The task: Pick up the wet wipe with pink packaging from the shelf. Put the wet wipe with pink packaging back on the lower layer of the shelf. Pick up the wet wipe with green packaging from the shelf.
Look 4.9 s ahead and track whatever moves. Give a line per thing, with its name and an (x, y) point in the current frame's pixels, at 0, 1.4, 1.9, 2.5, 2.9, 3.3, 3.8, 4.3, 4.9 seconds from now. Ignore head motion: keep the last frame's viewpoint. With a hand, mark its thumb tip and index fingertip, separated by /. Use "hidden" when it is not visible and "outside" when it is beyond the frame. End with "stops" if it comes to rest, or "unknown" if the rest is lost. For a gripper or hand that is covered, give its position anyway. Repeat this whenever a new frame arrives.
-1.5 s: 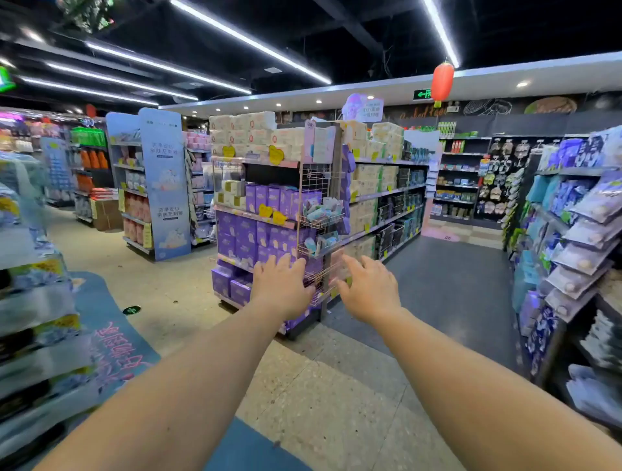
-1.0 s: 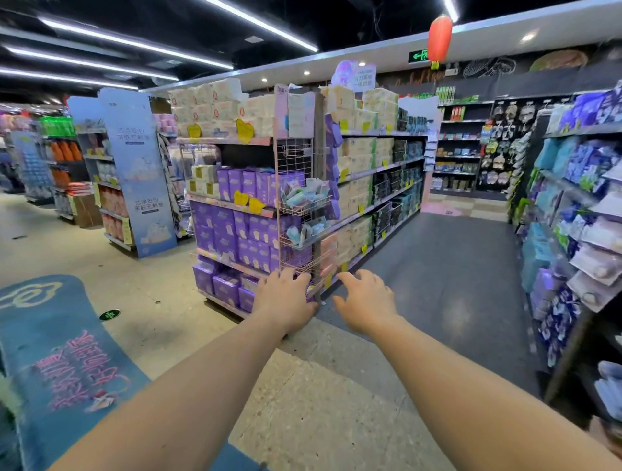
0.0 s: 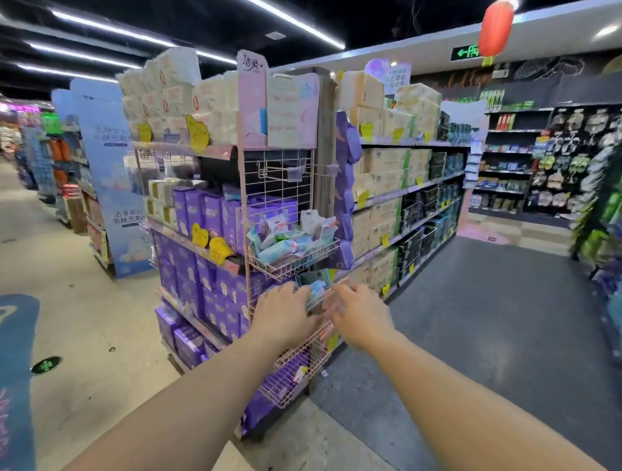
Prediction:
pink wet wipe pack: (280, 251) (286, 248) (293, 228) (331, 275) (331, 279) (319, 275) (309, 276) (316, 272) (317, 270)
green wet wipe pouch: hidden hidden hidden hidden (322, 272) (322, 272) (323, 269) (331, 258) (322, 278)
left hand: (320, 314)/(307, 294) (288, 255)/(279, 240) (305, 235)/(297, 228) (336, 282)/(324, 273) (334, 288)/(319, 283) (326, 278)/(311, 285) (313, 280)/(303, 282) (314, 271)/(305, 273) (319, 279)/(312, 281)
right hand: (331, 307)/(335, 286) (303, 242)/(294, 232) (314, 240)/(301, 221) (343, 282)/(328, 275) (341, 280)/(328, 270) (341, 272)/(330, 268) (329, 272)/(322, 266) (333, 256)/(334, 245) (326, 263)/(327, 262)

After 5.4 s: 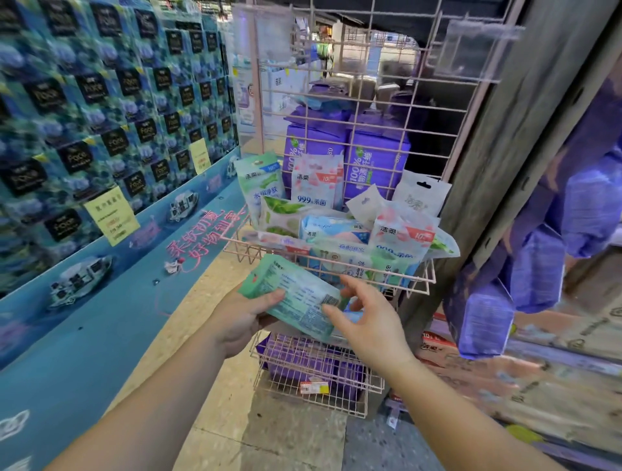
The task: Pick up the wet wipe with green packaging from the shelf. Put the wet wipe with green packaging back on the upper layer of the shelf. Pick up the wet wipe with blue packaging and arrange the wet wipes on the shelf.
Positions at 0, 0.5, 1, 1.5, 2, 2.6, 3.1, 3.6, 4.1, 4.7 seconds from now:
green wet wipe pouch: (293, 296) (245, 196) (254, 213) stops
blue wet wipe pack: (333, 231) (333, 231) (333, 231) (336, 229) (326, 213) (308, 329) (379, 311) (378, 308) (371, 306) (343, 306)
bunch of green wet wipe pouches: hidden (309, 303) (309, 303) (309, 303) (309, 303) (309, 303) (309, 303) (316, 298) (292, 292) (264, 300)
left hand: (283, 296)/(285, 285) (240, 191)/(236, 176) (263, 199)/(235, 161) (309, 229)/(316, 196) (313, 226)/(307, 198) (288, 340)/(291, 311) (280, 309)/(262, 285) (300, 311)/(289, 291) (274, 269)/(261, 277) (231, 293)/(223, 304)
right hand: (324, 306)/(335, 275) (298, 249)/(295, 237) (328, 238)/(324, 229) (363, 236)/(362, 218) (360, 234)/(382, 203) (316, 349)/(322, 324) (380, 326)/(388, 309) (381, 319)/(388, 304) (370, 314)/(379, 305) (344, 306)/(358, 312)

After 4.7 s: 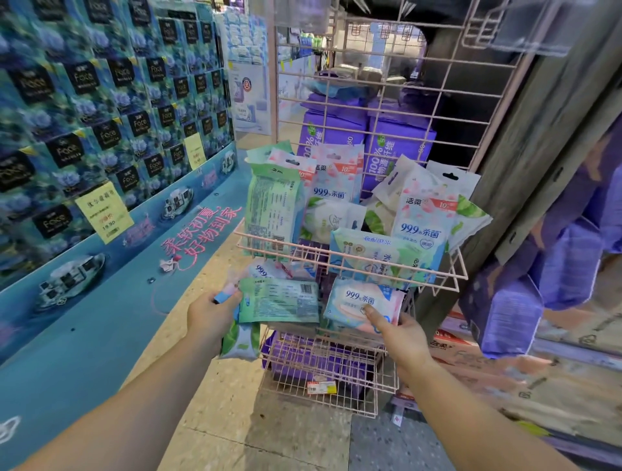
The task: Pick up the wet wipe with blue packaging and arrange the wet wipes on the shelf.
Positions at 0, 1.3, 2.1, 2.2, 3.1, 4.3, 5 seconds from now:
bunch of green wet wipe pouches: (279, 299) (309, 426) (311, 348) (322, 350) (383, 341) (378, 356) (358, 333)
green and blue wet wipe pouch: hidden hidden hidden hidden hidden (290, 293) (272, 293)
white and green wet wipe pouch: hidden hidden hidden hidden hidden (379, 293) (334, 252)
left hand: (242, 292)/(234, 303) (306, 354)/(297, 360) (317, 330)/(309, 309) (320, 325)/(310, 308) (328, 324)/(324, 323) (286, 299)/(275, 293) (295, 311)/(282, 287)
right hand: (365, 305)/(377, 310) (310, 404)/(316, 383) (304, 363)/(290, 345) (303, 366)/(298, 354) (363, 346)/(372, 335) (357, 367)/(370, 348) (349, 372)/(333, 321)

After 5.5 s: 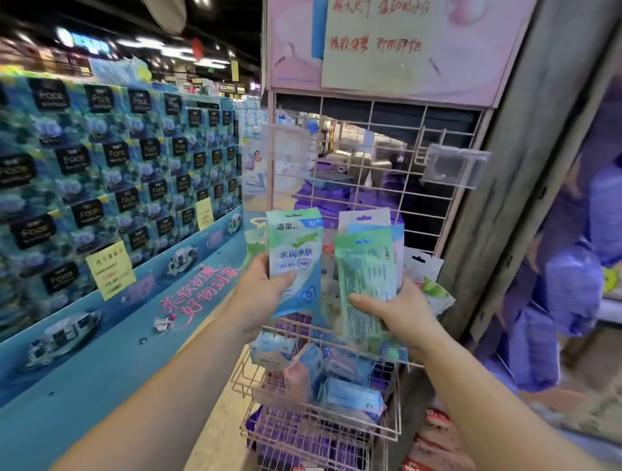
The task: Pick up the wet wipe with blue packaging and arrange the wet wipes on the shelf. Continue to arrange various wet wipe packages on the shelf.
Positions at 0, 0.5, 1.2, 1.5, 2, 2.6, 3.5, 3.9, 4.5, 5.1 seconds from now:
green wet wipe pouch: (256, 245) (256, 245) (256, 245) (256, 245) (256, 245) (256, 245) (256, 245) (265, 265) hidden hidden
bunch of green wet wipe pouches: (366, 282) (358, 284) (394, 295) (365, 263) (347, 265) (328, 268) hidden hidden hidden hidden
green and blue wet wipe pouch: (294, 262) (316, 277) (301, 269) (320, 273) (307, 284) (263, 275) (206, 270) (234, 269) (248, 275) (256, 264)
pink and blue wet wipe pouch: hidden hidden (366, 278) (367, 277) (368, 277) (354, 267) stops
pink and blue wet wipe pouch: (282, 249) (282, 249) (282, 249) (282, 249) (282, 249) (282, 249) (282, 249) (282, 249) (285, 257) (328, 278)
white and green wet wipe pouch: (364, 220) (367, 230) (359, 244) stops
left hand: (293, 273)/(291, 257) (317, 280)/(312, 268) (306, 276)/(295, 267) (321, 283)/(316, 270) (311, 295)/(308, 285) (260, 275)/(267, 269) (210, 267)/(216, 260) (235, 272)/(243, 263) (250, 276)/(256, 270) (257, 269)/(252, 246)
right hand: (349, 301)/(366, 277) (342, 290)/(379, 279) (386, 299)/(414, 300) (349, 271)/(359, 267) (348, 270)/(349, 259) (321, 286)/(327, 286) (287, 286)/(294, 274) (255, 292)/(279, 281) (282, 265)/(287, 272) (347, 265)/(354, 268)

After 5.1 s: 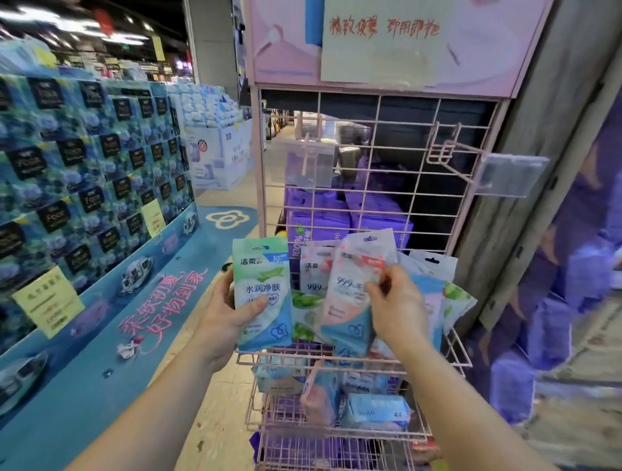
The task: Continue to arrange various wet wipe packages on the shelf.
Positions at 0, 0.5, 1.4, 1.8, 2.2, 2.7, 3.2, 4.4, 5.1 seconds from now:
green and blue wet wipe pouch: (262, 293) (264, 293) (255, 292) (269, 286) (281, 303) (277, 313) (278, 298) stops
pink and blue wet wipe pouch: (352, 299) (328, 313) (342, 304) (368, 292) (351, 304) (368, 296) (368, 296) (351, 312) (335, 303)
white wipe pack with green leaves: (306, 316) (306, 316) (306, 316) (306, 316) (306, 316) (306, 316) (306, 316) (306, 316) (374, 277)
white and green wet wipe pouch: (374, 245) (372, 261) (384, 258) stops
left hand: (267, 301)/(253, 272) (270, 301)/(261, 275) (262, 299)/(256, 281) (274, 289)/(263, 269) (288, 320)/(269, 277) (279, 344)/(276, 313) (275, 322)/(274, 282) (338, 336)/(331, 312) (329, 325)/(326, 301)
right hand: (370, 281)/(378, 283) (365, 308)/(356, 282) (328, 297)/(342, 287) (360, 273)/(384, 271) (352, 294)/(377, 243) (285, 320)/(317, 266) (291, 300)/(311, 270) (390, 315)/(378, 293) (359, 291)/(370, 291)

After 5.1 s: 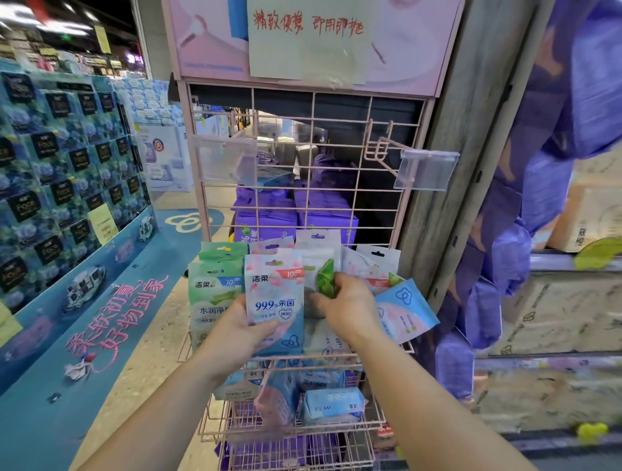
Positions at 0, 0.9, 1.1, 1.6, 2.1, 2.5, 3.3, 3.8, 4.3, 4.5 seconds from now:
pink and blue wet wipe pouch: (401, 314) (386, 322) (386, 319) (328, 279) hidden hidden hidden hidden hidden hidden
pink and blue wet wipe pouch: (275, 303) (302, 294) (302, 296) (285, 281) (289, 284) (281, 289) (283, 298) (281, 300) (250, 301) (240, 305)
white wipe pack with green leaves: (319, 274) (348, 265) (348, 265) (348, 265) (346, 271) (396, 273) (377, 298) (381, 315) stops
white and green wet wipe pouch: (320, 245) (320, 245) (320, 245) (320, 245) (320, 245) (320, 245) (320, 245) (320, 245) (321, 283) (321, 283)
left hand: (275, 326)/(273, 301) (306, 305)/(293, 289) (304, 305)/(292, 289) (283, 287)/(293, 275) (287, 294)/(278, 275) (276, 296)/(267, 281) (281, 304)/(270, 275) (280, 304)/(257, 275) (250, 304)/(244, 284) (239, 306)/(233, 287)
right hand: (305, 289)/(318, 288) (383, 316)/(413, 307) (393, 319)/(405, 308) (325, 295)/(316, 288) (351, 279)/(375, 261) (384, 285)/(393, 271) (384, 296)/(387, 289) (398, 316)/(412, 310) (321, 336)/(316, 315) (321, 337)/(312, 320)

